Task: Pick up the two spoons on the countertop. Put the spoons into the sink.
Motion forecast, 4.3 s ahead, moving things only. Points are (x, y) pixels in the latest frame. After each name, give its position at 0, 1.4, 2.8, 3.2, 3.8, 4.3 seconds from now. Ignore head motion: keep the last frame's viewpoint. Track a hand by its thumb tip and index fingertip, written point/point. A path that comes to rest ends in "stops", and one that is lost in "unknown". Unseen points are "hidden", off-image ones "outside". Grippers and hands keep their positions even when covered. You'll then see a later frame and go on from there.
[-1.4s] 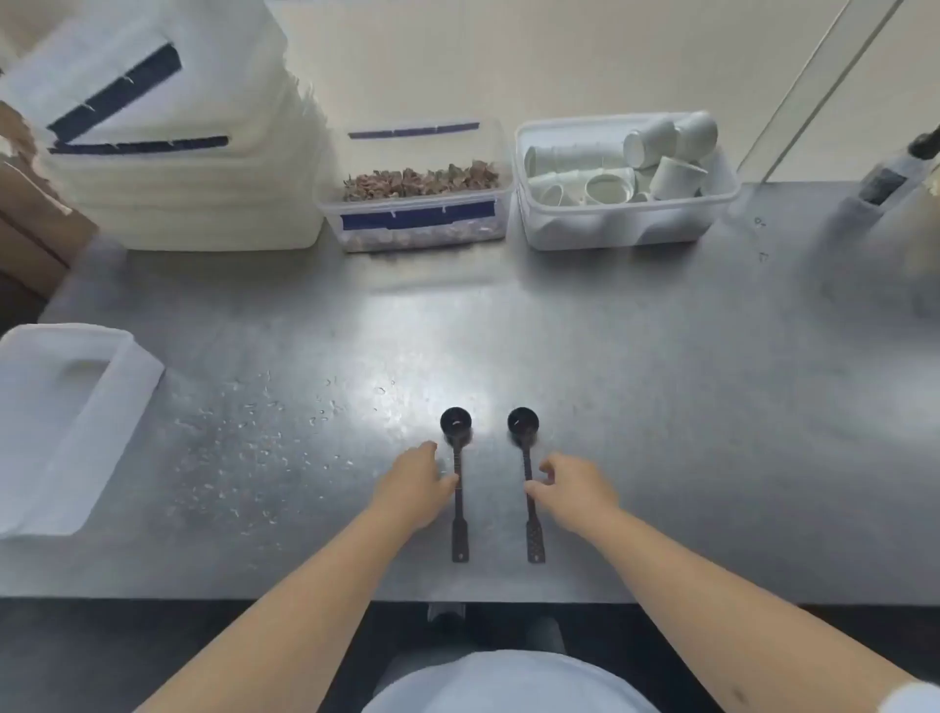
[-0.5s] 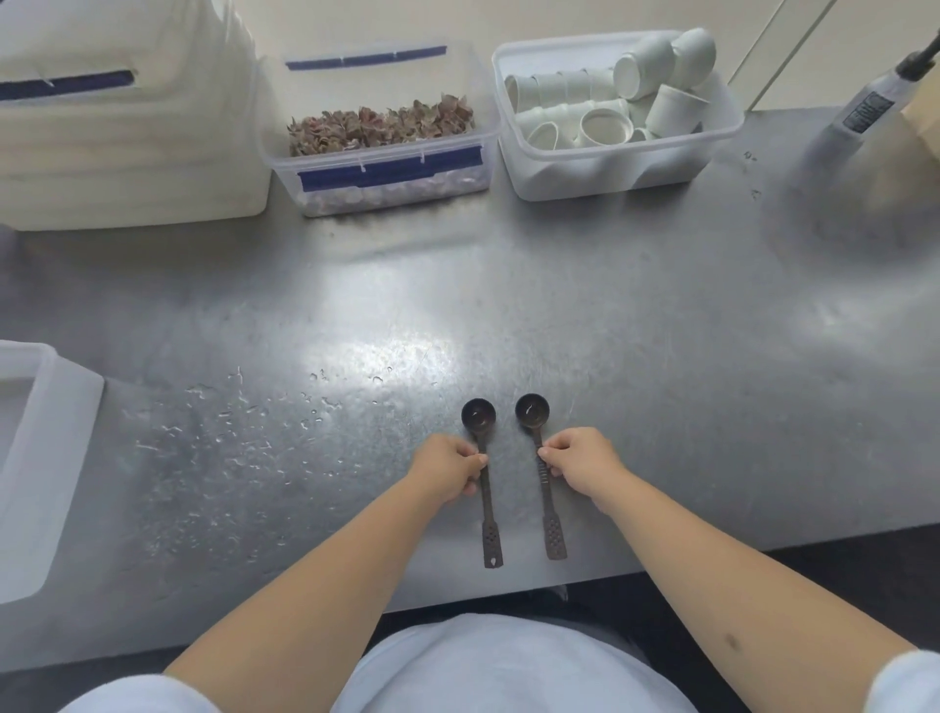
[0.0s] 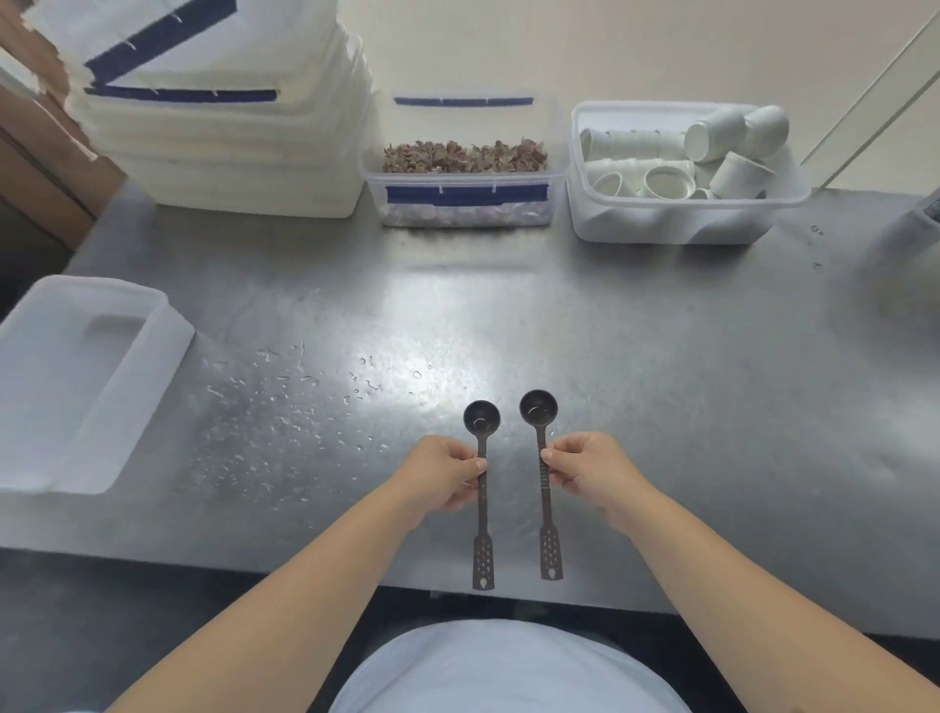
dark long-handled measuring spoon: (482, 492) outside hidden hidden hidden hidden
dark long-handled measuring spoon: (545, 485) outside hidden hidden hidden hidden
left hand: (482, 463)/(485, 474) outside unknown
right hand: (542, 454)/(538, 462) outside unknown

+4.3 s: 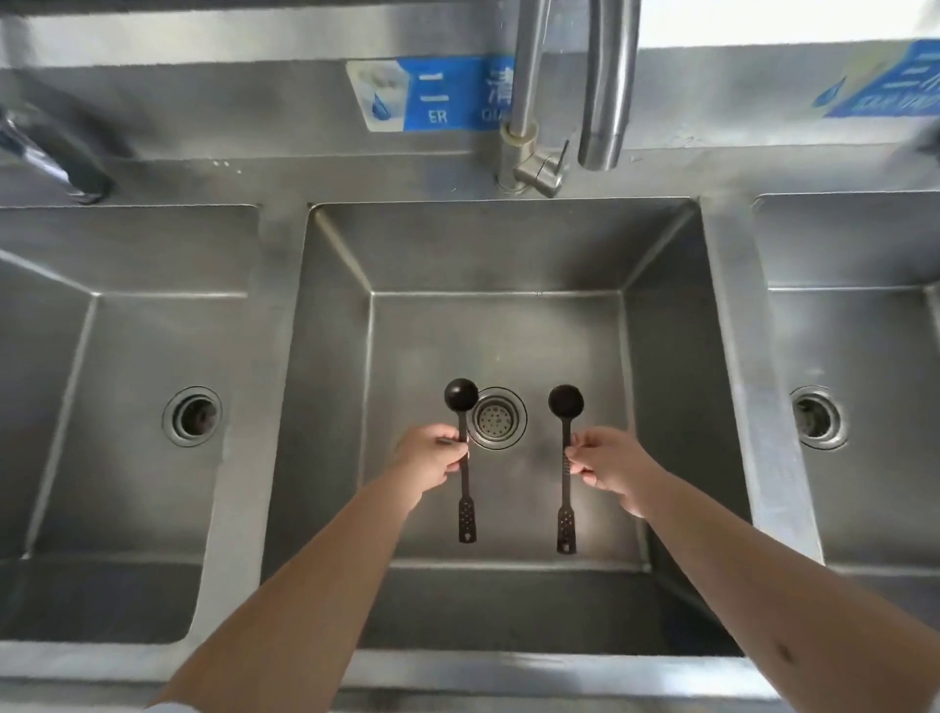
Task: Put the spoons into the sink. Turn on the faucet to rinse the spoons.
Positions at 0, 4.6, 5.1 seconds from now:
dark long-handled measuring spoon: (464, 462) (455, 482) (455, 482)
left hand: (462, 449)/(467, 446) (528, 144)/(526, 125) (522, 405)/(517, 398)
right hand: (570, 456)/(564, 456) (554, 145)/(555, 185) (590, 420)/(582, 429)

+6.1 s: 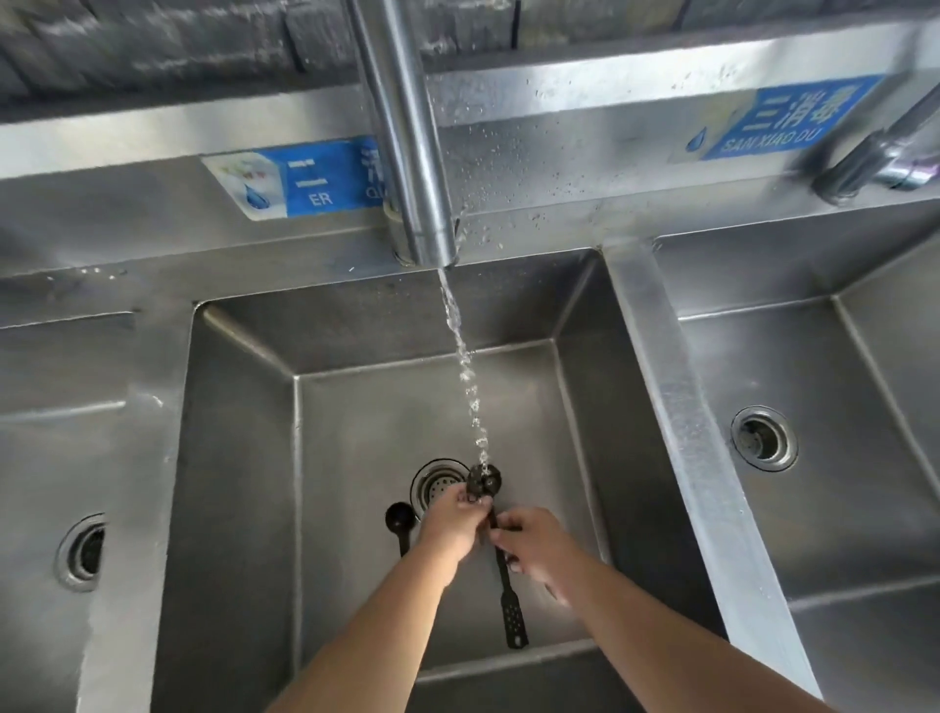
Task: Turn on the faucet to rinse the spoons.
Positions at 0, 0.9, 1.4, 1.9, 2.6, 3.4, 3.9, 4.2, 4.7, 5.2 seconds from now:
dark long-handled measuring spoon: (499, 554) (535, 524) (520, 489) (477, 443) (407, 417) (584, 483) (558, 469) (555, 494) (554, 504) (567, 512)
left hand: (488, 501)/(490, 505) (483, 467)/(474, 426) (478, 443)/(471, 393) (447, 431)/(431, 374) (368, 420)/(310, 383) (488, 411)/(490, 377) (474, 407)/(465, 368) (487, 419)/(490, 387) (482, 431)/(494, 394) (546, 485)/(558, 473)
right hand: (493, 536)/(486, 540) (522, 492)/(503, 501) (515, 496)/(513, 507) (476, 443)/(487, 468) (457, 433)/(457, 419) (616, 516)/(611, 537) (625, 514)/(611, 480) (603, 565)/(601, 570) (596, 552)/(577, 567) (584, 558)/(563, 560)

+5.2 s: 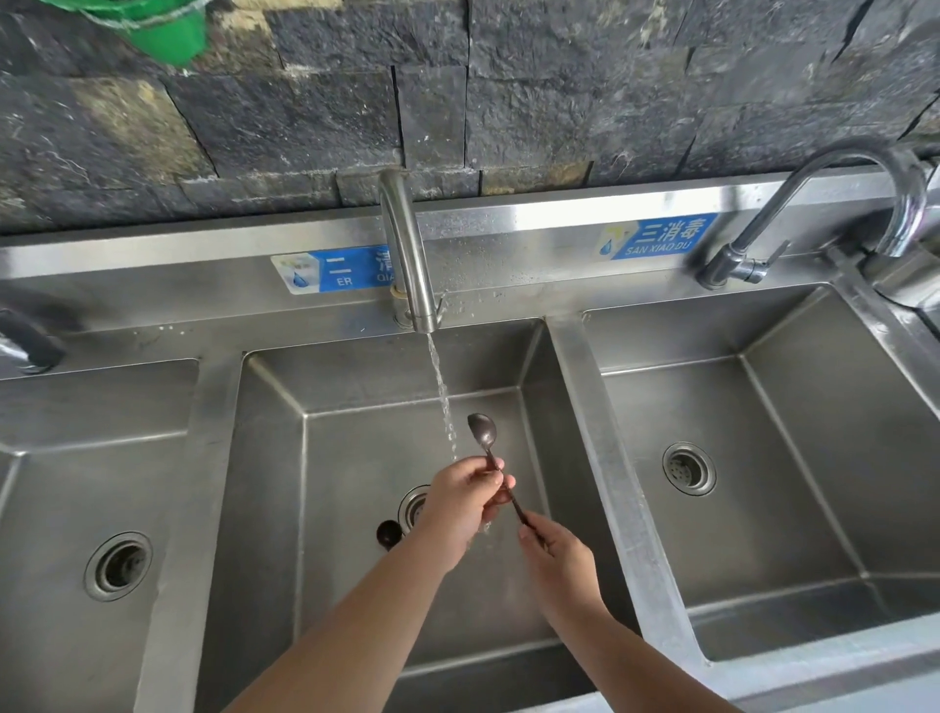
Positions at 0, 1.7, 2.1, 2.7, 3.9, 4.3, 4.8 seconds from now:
dark long-handled measuring spoon: (391, 538) (391, 538) (391, 538) (391, 538) (438, 562) (487, 532) (495, 512)
dark long-handled measuring spoon: (510, 494) hidden (656, 502) stops

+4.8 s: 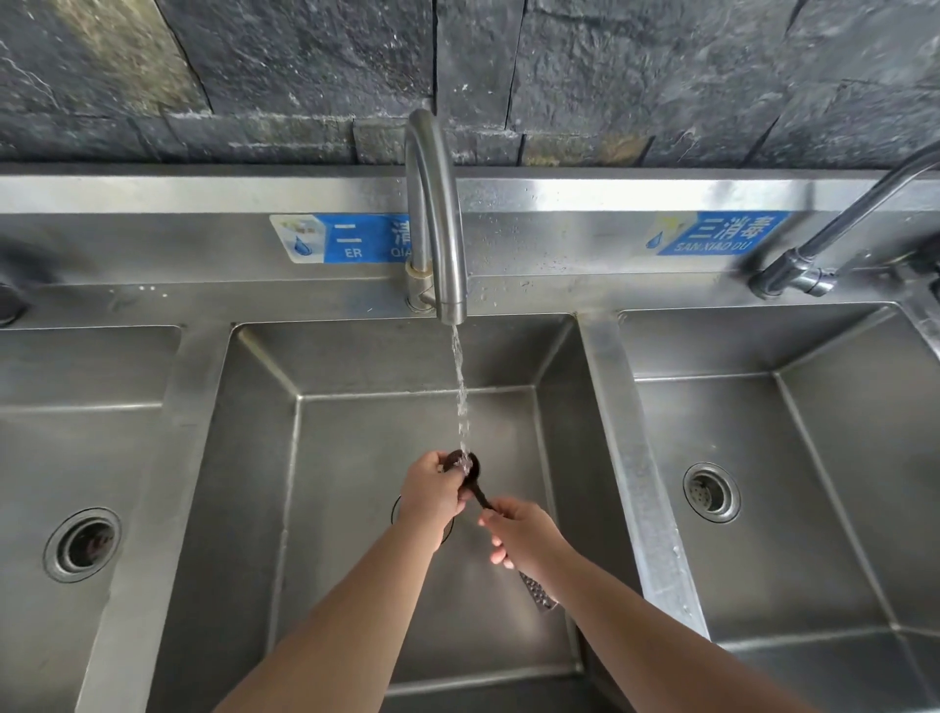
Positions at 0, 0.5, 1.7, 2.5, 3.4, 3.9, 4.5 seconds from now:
dark long-handled measuring spoon: (502, 529) (489, 527) (470, 479) (479, 441) (431, 424) (526, 470) (514, 508)
left hand: (461, 469)/(460, 465) (456, 489)/(482, 478) (458, 449)/(454, 429) (436, 442)/(429, 391) (361, 403)/(362, 402) (458, 415)/(466, 403) (482, 471)/(485, 475)
right hand: (486, 516)/(479, 530) (467, 467)/(460, 490) (464, 465)/(452, 486) (517, 468)/(509, 463) (493, 450)/(485, 454) (570, 510)/(560, 530) (554, 570)/(550, 554)

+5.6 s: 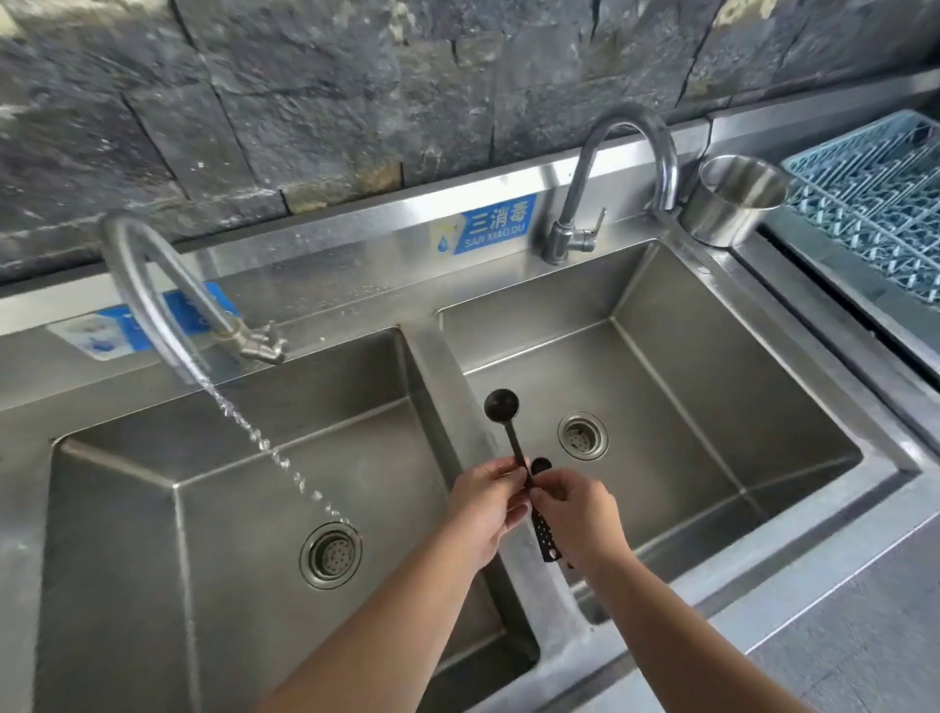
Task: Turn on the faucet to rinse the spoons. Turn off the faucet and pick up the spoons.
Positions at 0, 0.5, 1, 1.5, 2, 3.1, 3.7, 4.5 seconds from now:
dark long-handled measuring spoon: (524, 470) (602, 476) (586, 501) stops
steel faucet lever handle: (272, 345) (272, 345) (272, 345) (272, 345) (272, 345) (258, 351) (247, 352) (231, 358)
left hand: (524, 477)/(533, 465) (602, 483)/(606, 482) (591, 507)/(590, 502) (583, 476)/(580, 468) (451, 438)/(414, 403) (242, 381)/(239, 328) (230, 383)/(227, 345) (315, 528)/(292, 478)
right hand: (531, 494)/(526, 496) (606, 488)/(608, 491) (593, 506)/(593, 507) (594, 479)/(591, 480) (454, 439)/(463, 376) (255, 384)/(245, 342) (256, 383)/(243, 327) (330, 559)/(333, 481)

